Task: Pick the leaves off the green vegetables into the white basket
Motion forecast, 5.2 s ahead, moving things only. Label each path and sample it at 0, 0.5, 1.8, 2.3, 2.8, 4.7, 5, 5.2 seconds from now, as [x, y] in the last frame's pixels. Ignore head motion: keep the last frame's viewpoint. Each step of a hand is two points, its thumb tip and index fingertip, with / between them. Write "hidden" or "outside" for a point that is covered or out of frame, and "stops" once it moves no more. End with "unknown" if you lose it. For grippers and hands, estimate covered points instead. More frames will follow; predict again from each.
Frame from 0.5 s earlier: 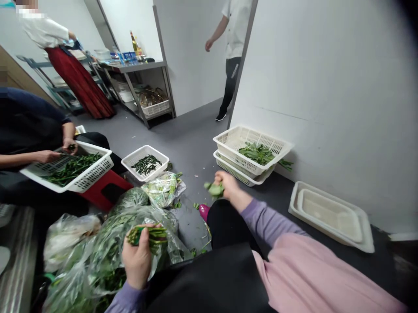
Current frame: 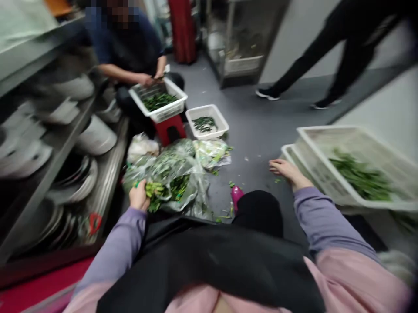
short bunch of green stems: [152, 190] [149, 200] hidden hidden hidden hidden hidden hidden
clear plastic bag of leafy greens: [180, 178] [177, 184] [237, 169] [233, 178] [221, 178] [194, 190] stops
large clear plastic bag of stem scraps: hidden hidden [172, 170] [175, 173] [170, 171] [145, 177] stops
left hand: [144, 180]/[143, 181] [134, 184]/[136, 184] unknown
right hand: [271, 164]/[268, 164] [186, 195]/[189, 196] [259, 152]/[263, 153] [244, 170]/[247, 170] [223, 176]/[228, 174] [212, 203]/[213, 206] [213, 206]/[214, 208] [210, 212]/[206, 212]

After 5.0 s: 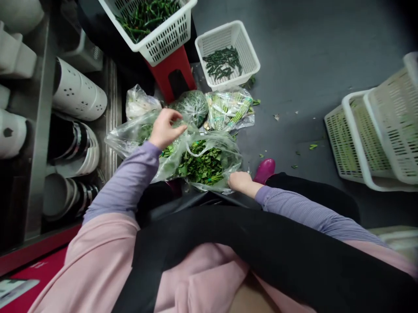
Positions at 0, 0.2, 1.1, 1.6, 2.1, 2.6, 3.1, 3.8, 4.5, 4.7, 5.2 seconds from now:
clear plastic bag of leafy greens: [206, 162] [207, 160] [196, 186] stops
bunch of long leafy green stalks: hidden [205, 167] [201, 167] [191, 163] [183, 161] [187, 163] [186, 161] [183, 165] [188, 163] [186, 163] [184, 164]
left hand: [187, 132]/[186, 128] [207, 182]/[210, 184] [196, 172]/[190, 171] [169, 154]/[186, 153] [168, 142]/[176, 146] [167, 148]/[179, 153] [164, 153]/[170, 150] [161, 155]/[167, 152] stops
right hand: [228, 181]/[229, 182] [225, 188]/[220, 187] [211, 187]/[207, 156] [197, 170]/[186, 156] [173, 172]/[171, 158] [181, 164]/[178, 155] [180, 154]/[183, 151] [174, 155]/[180, 161] [182, 159]/[184, 155] stops

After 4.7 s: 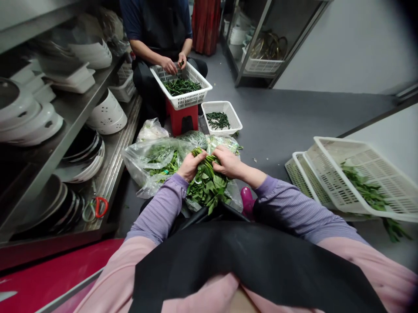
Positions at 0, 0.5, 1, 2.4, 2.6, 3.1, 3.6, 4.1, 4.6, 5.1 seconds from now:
bunch of long leafy green stalks: [208, 171] [206, 171] [205, 173] [207, 190] [207, 189] [208, 189] [205, 186] [205, 175] stops
large handful of leafy sprigs: hidden hidden hidden [232, 206] [230, 205] [228, 203] [227, 198] [223, 188] hidden hidden
left hand: [208, 153]/[205, 155] [207, 153]/[205, 155] [207, 154]/[205, 157] [213, 197]/[215, 187] [213, 197]/[215, 188] [217, 196]/[215, 188] [219, 177]/[214, 176] [217, 168]/[212, 167] [215, 164]/[209, 164] [201, 149]/[199, 154]
right hand: [213, 163]/[212, 161] [217, 161]/[214, 159] [210, 168]/[210, 165] [219, 192]/[214, 193] [218, 194]/[212, 194] [216, 193]/[213, 190] [217, 180]/[216, 184] [215, 173]/[218, 177] [212, 165]/[215, 170] [220, 163]/[221, 166]

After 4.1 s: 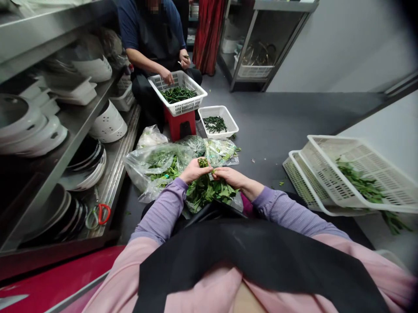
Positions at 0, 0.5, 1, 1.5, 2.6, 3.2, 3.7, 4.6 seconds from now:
large handful of leafy sprigs: [221, 189] hidden hidden hidden hidden hidden [213, 180] [211, 184]
left hand: [214, 170]/[210, 169] [212, 166]/[207, 166] [199, 152]/[197, 157] [205, 156]/[202, 159] [200, 152]/[202, 161] [203, 153]/[206, 162] [208, 159]/[206, 164] [206, 155]/[204, 164]
right hand: [213, 174]/[216, 178] [210, 167]/[213, 172] [217, 164]/[218, 168] [208, 169]/[210, 169] [204, 177]/[203, 170] [208, 173]/[209, 172] [207, 174]/[210, 173] [206, 178]/[207, 177]

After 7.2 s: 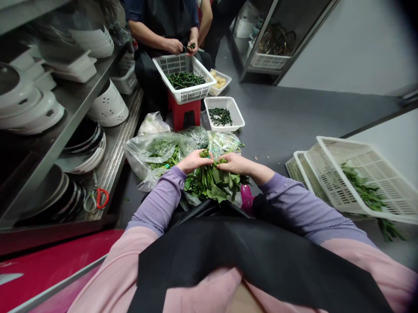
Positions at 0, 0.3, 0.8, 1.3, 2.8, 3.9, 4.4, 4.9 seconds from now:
bunch of long leafy green stalks: [207, 171] [205, 167] [203, 166] [205, 170] [223, 163] [209, 166] [206, 167] [206, 169]
large handful of leafy sprigs: [229, 176] [225, 174] [232, 173] [233, 177] [356, 172] stops
left hand: [215, 163]/[213, 161] [218, 160]/[213, 158] [205, 150]/[203, 150] [212, 156]/[208, 156] [221, 149]/[215, 148] [209, 151]/[205, 155] [208, 151]/[204, 155] [211, 154]/[207, 155]

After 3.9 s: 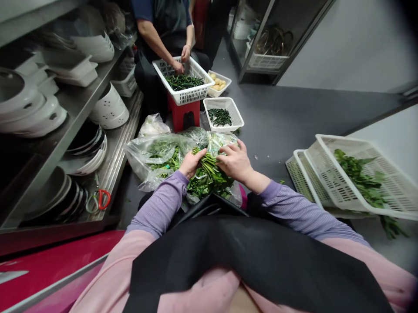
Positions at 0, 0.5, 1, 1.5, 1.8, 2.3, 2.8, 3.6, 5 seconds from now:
bunch of long leafy green stalks: [208, 165] [205, 166] [205, 168] [204, 165] [201, 163] [201, 163] [202, 162] [199, 162] [206, 164]
few leafy green sprigs: hidden hidden [229, 173] [220, 170] [218, 176] [216, 176] [218, 168] [223, 159] [222, 161]
left hand: [208, 150]/[204, 154] [207, 151]/[203, 154] [209, 154]/[206, 154] [203, 150]/[199, 153] [199, 147]/[196, 152] [198, 147]/[195, 152] [198, 147]/[194, 151] [194, 145]/[192, 148] unknown
right hand: [216, 163]/[215, 162] [216, 165]/[212, 165] [212, 164]/[214, 167] [219, 146]/[222, 151] [208, 165]/[209, 163] [208, 165]/[210, 165] [211, 153]/[209, 157] [228, 144]/[221, 146] [219, 151]/[218, 154]

